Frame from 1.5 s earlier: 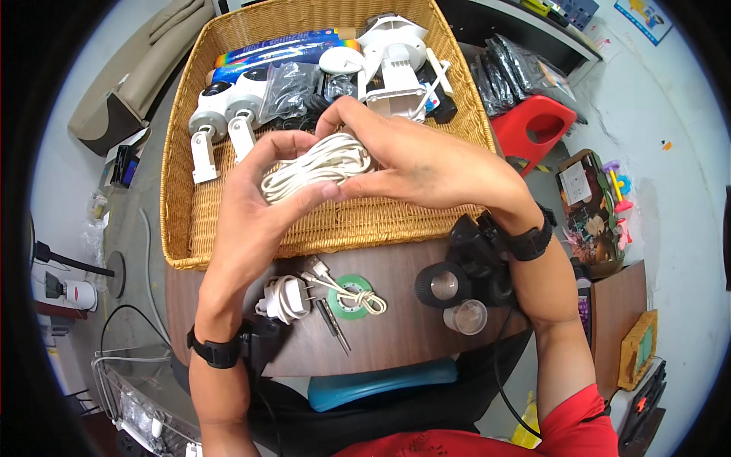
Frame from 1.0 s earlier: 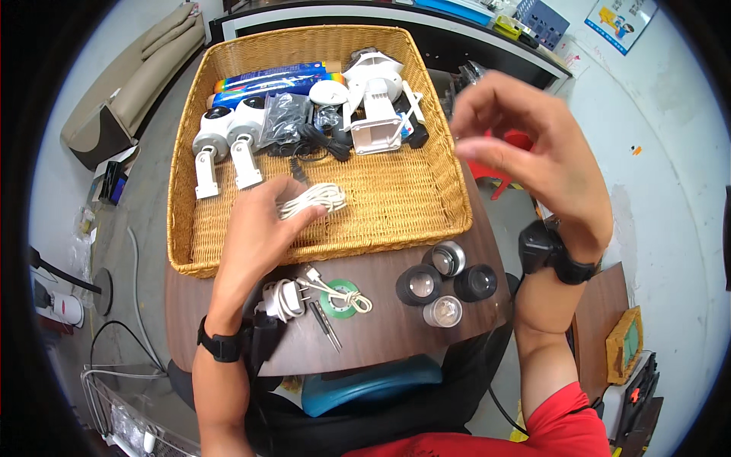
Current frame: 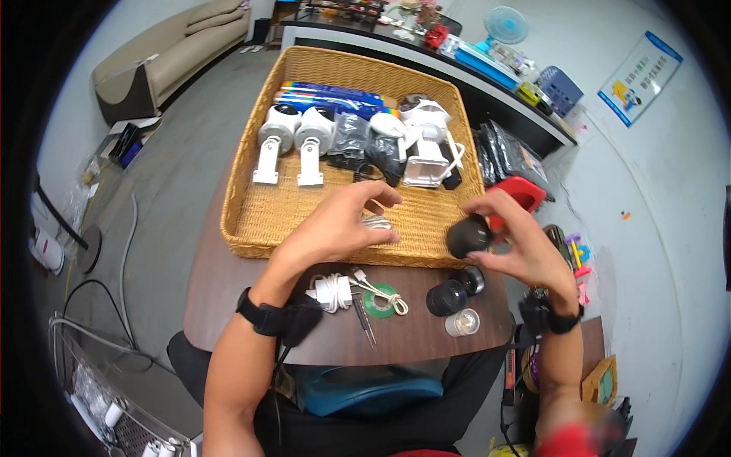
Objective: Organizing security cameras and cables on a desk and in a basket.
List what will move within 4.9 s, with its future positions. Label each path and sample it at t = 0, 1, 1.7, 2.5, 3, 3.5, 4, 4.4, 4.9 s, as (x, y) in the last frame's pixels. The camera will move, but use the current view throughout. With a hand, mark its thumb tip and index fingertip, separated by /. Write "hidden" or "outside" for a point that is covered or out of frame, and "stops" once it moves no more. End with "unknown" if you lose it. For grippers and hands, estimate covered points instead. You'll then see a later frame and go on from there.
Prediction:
black cylindrical lens: (469, 236) (298, 161) (266, 182) (266, 184) (269, 181) (273, 180) (269, 181) (266, 181) (263, 182)
black cylindrical lens: (447, 298) (448, 298) (447, 299) (437, 277) (310, 190) (293, 186) (286, 190) (283, 190) (289, 193)
left hand: (348, 207)/(332, 182) (297, 185)/(287, 146) (236, 194)/(255, 168) (237, 196)/(253, 166) (245, 200)/(255, 164) (257, 204)/(265, 163) (264, 206)/(269, 170) (261, 202)/(270, 173) (244, 201)/(259, 164)
right hand: (484, 263)/(478, 218) (455, 299)/(440, 274) (449, 316)/(437, 281) (450, 300)/(434, 260) (309, 194)/(292, 158) (283, 192)/(268, 167) (357, 210)/(348, 185) (460, 297)/(460, 269) (479, 297)/(482, 259)

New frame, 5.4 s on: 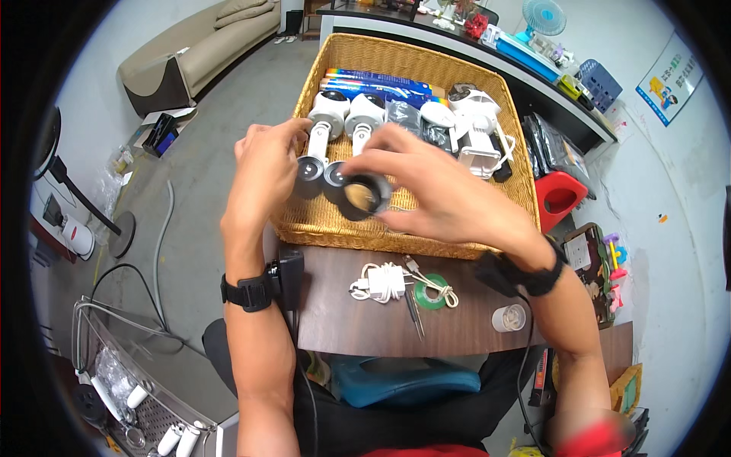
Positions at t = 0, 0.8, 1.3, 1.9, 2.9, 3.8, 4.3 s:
coiled white cable: (411, 221) (411, 221) (411, 221) (411, 221) (411, 221) (384, 229) (381, 229)
black cylindrical lens: (336, 181) (338, 195) (334, 204) stops
black lens with silver rim: (363, 195) (300, 211) (300, 211) (300, 211) (300, 211) (300, 211) hidden
clear plastic cylinder: (509, 318) (509, 318) (509, 318) (509, 318) (484, 212) (313, 156) (304, 177)
left hand: (279, 141)/(290, 132) (303, 142)/(295, 146) (299, 143)/(291, 153) (295, 149)/(289, 148) (341, 161)/(341, 149) (295, 154)/(285, 132) (300, 174)/(295, 158)
right hand: (408, 196)/(395, 139) (326, 190)/(315, 142) (323, 200)/(313, 155) (414, 231)/(402, 188) (472, 287)/(459, 254) (385, 237)/(379, 222) (372, 234)/(366, 214)

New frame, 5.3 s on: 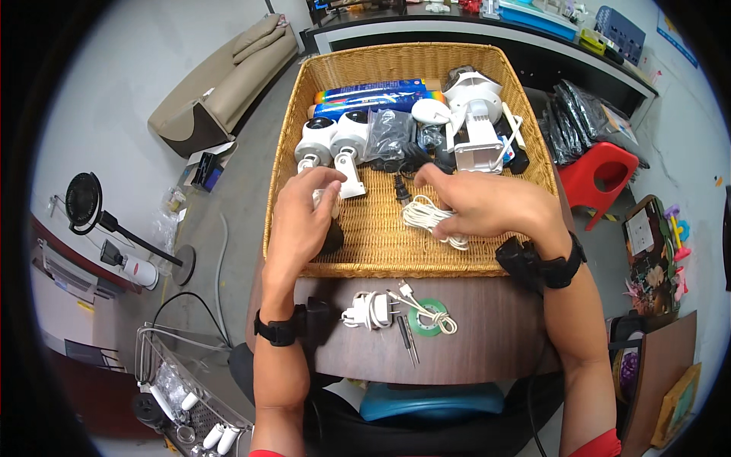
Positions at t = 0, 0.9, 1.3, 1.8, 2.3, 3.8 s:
coiled white cable: (434, 222) (381, 187) (409, 198) (531, 182) (512, 135) (509, 129)
left hand: (315, 185)/(317, 180) (334, 197)/(339, 173) (346, 199)/(351, 183) (347, 201)/(349, 184) (344, 199)/(347, 181) (349, 204)/(350, 184)
right hand: (459, 230)/(447, 213) (428, 234)/(418, 213) (459, 224)/(446, 202) (522, 203)/(503, 179) (505, 149)/(494, 128) unknown

